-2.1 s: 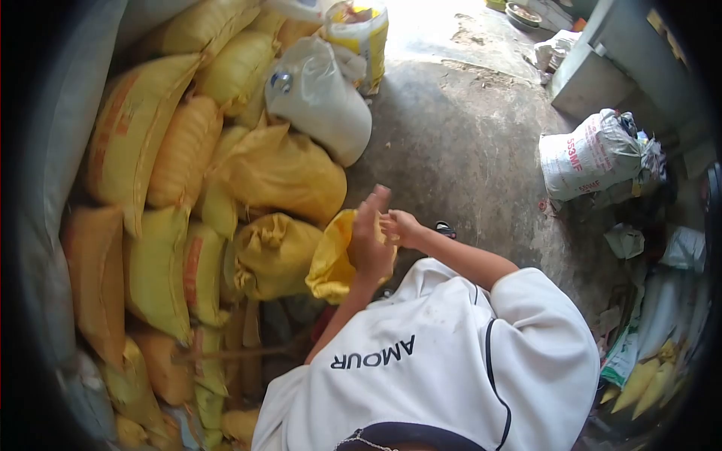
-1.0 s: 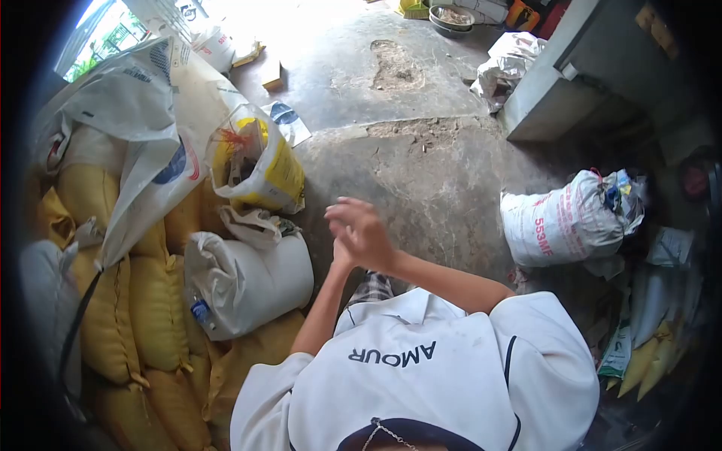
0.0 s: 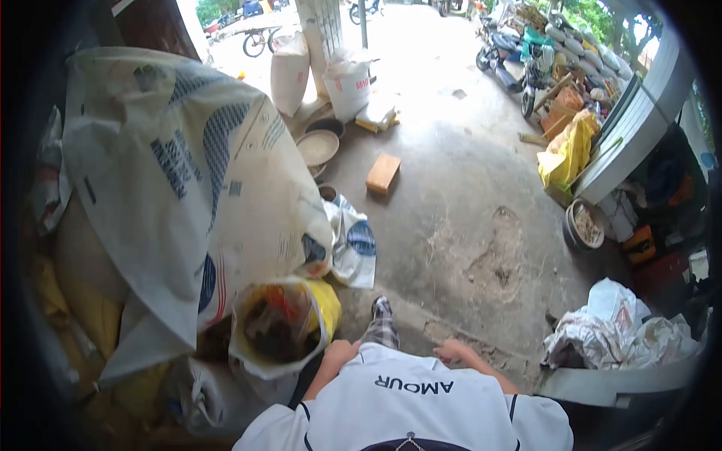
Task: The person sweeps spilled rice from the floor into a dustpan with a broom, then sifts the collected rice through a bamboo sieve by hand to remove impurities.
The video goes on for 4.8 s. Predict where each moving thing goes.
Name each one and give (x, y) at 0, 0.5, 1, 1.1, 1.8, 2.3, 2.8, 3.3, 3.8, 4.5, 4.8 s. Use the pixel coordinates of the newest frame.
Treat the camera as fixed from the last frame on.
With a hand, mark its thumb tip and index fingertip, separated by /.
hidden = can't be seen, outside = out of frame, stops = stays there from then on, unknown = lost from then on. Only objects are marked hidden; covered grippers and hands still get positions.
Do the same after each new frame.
left hand: (360, 344)/(345, 351) (363, 233)/(356, 237) unknown
right hand: (433, 351)/(442, 357) (434, 228)/(441, 228) (429, 136)/(433, 142) (426, 134)/(429, 140) (364, 77)/(369, 82) (353, 66)/(356, 70) (356, 56)/(359, 61) (349, 61)/(353, 66) (364, 78)/(369, 78) (310, 120)/(313, 120) (312, 126)/(316, 126)

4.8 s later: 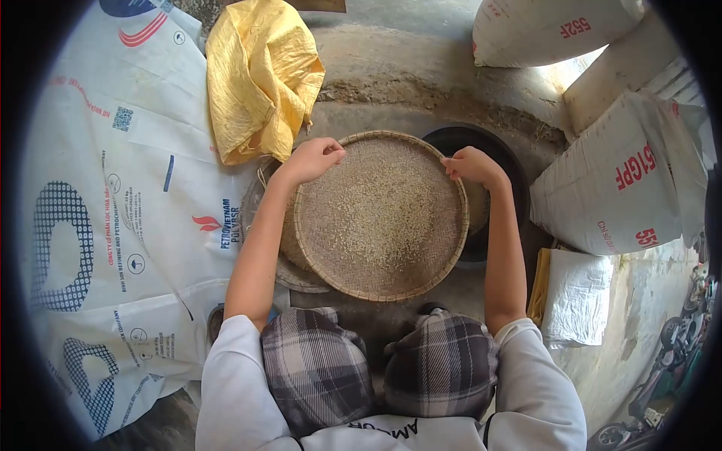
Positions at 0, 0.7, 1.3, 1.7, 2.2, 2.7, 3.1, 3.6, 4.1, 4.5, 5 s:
round woven bamboo sieve: (381, 215) (364, 274) (375, 246) (378, 225) (383, 233) (376, 239) (396, 237) stops
left hand: (340, 151)/(335, 152) (231, 229)/(239, 226) (283, 237)/(271, 230) (307, 211)/(297, 214) (292, 220)/(294, 224) (294, 232)/(298, 236) (319, 241)/(320, 242) (319, 247)/(319, 243) stops
right hand: (445, 162)/(454, 175) (363, 255)/(385, 243) (467, 217)/(479, 212) (463, 218)/(470, 221) (476, 222)/(481, 229) (463, 231)/(470, 235) (436, 237)/(440, 232) (429, 236)/(429, 234) (429, 237)/(430, 233) (446, 230)/(445, 229) (450, 234)/(459, 246)

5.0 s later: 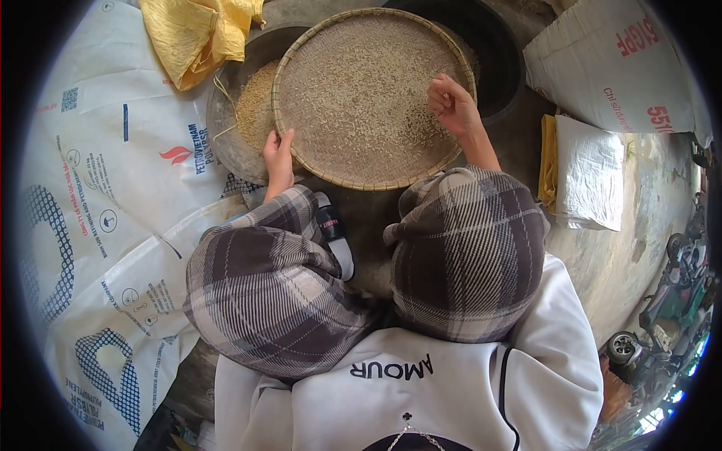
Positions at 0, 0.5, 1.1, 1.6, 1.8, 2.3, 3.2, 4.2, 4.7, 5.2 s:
round woven bamboo sieve: (375, 99) (372, 100) (368, 101) (350, 108) (350, 107) (351, 106) (355, 101) stops
left hand: (289, 131)/(290, 127) (288, 131)/(289, 129) (284, 131)/(285, 131) (265, 138)/(268, 137) (265, 136)/(269, 136) (265, 136)/(270, 135) (266, 106)/(270, 116) (265, 324)/(268, 325) (219, 396)/(232, 394) unknown
right hand: (434, 79)/(448, 92) (415, 95)/(418, 94) (421, 90)/(420, 95) (401, 105)/(400, 104) (399, 108)/(400, 106) (394, 112)/(399, 107) (382, 59)/(388, 62) (239, 18)/(235, 40) (291, 47)/(286, 75) unknown

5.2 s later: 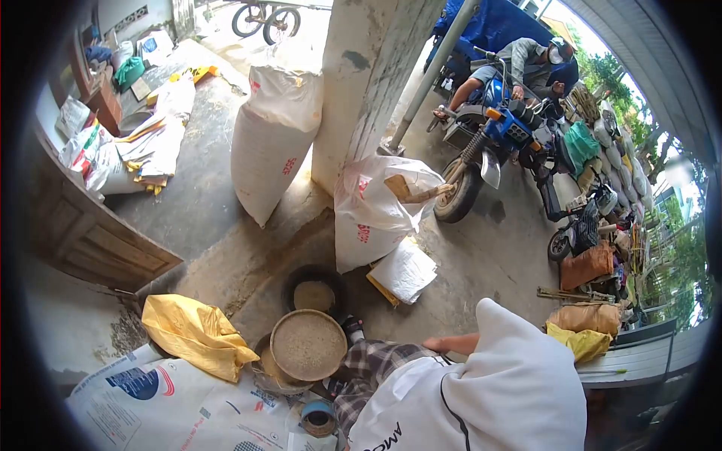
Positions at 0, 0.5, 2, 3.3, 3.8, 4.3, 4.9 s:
left hand: (324, 407)/(325, 407) (331, 408)/(329, 409) outside (270, 354)/(271, 359) (288, 371)/(292, 371) (294, 371)/(298, 374) (295, 371)/(298, 374)
right hand: (412, 344)/(415, 349) (402, 316)/(403, 323) (426, 373)/(427, 370) (287, 335)/(286, 333) (291, 344)/(289, 342) (302, 337)/(305, 336) (293, 340)/(293, 338)

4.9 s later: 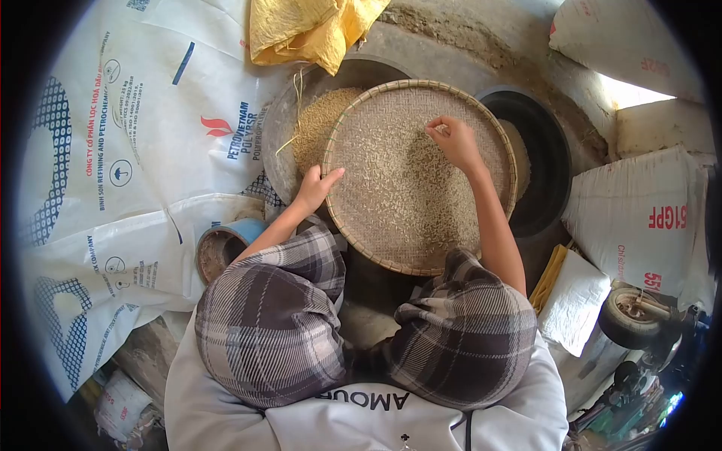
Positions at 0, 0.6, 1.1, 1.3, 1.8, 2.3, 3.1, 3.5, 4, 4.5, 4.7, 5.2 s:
right hand: (430, 132)/(433, 132) (450, 130)/(447, 134) (441, 133)/(445, 134) (434, 137)/(441, 135) (474, 131)/(472, 139) (442, 136)/(443, 136) (468, 131)/(466, 140) (440, 134)/(440, 133) (437, 138)/(440, 135) (436, 139)/(440, 137) (431, 140)/(437, 137) (382, 109)/(379, 113)

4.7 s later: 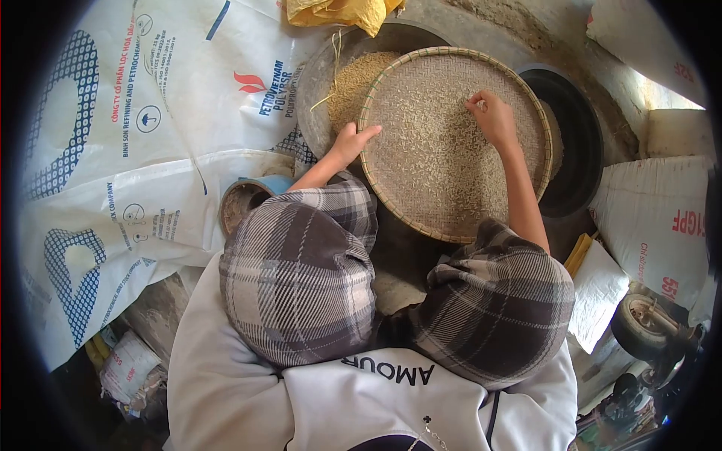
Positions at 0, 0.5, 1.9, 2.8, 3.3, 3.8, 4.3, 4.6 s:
left hand: (378, 127)/(369, 135) (381, 132)/(370, 140) (361, 90)/(369, 91) (361, 98)/(378, 105) (366, 102)/(380, 108) (366, 116)/(380, 121) stops
right hand: (470, 106)/(476, 105) (423, 69)/(420, 73) (546, 148)/(542, 146) (551, 155)/(545, 154) (555, 156)/(550, 155) (521, 144)/(528, 143) (483, 142)/(484, 140) (480, 139)/(482, 137)

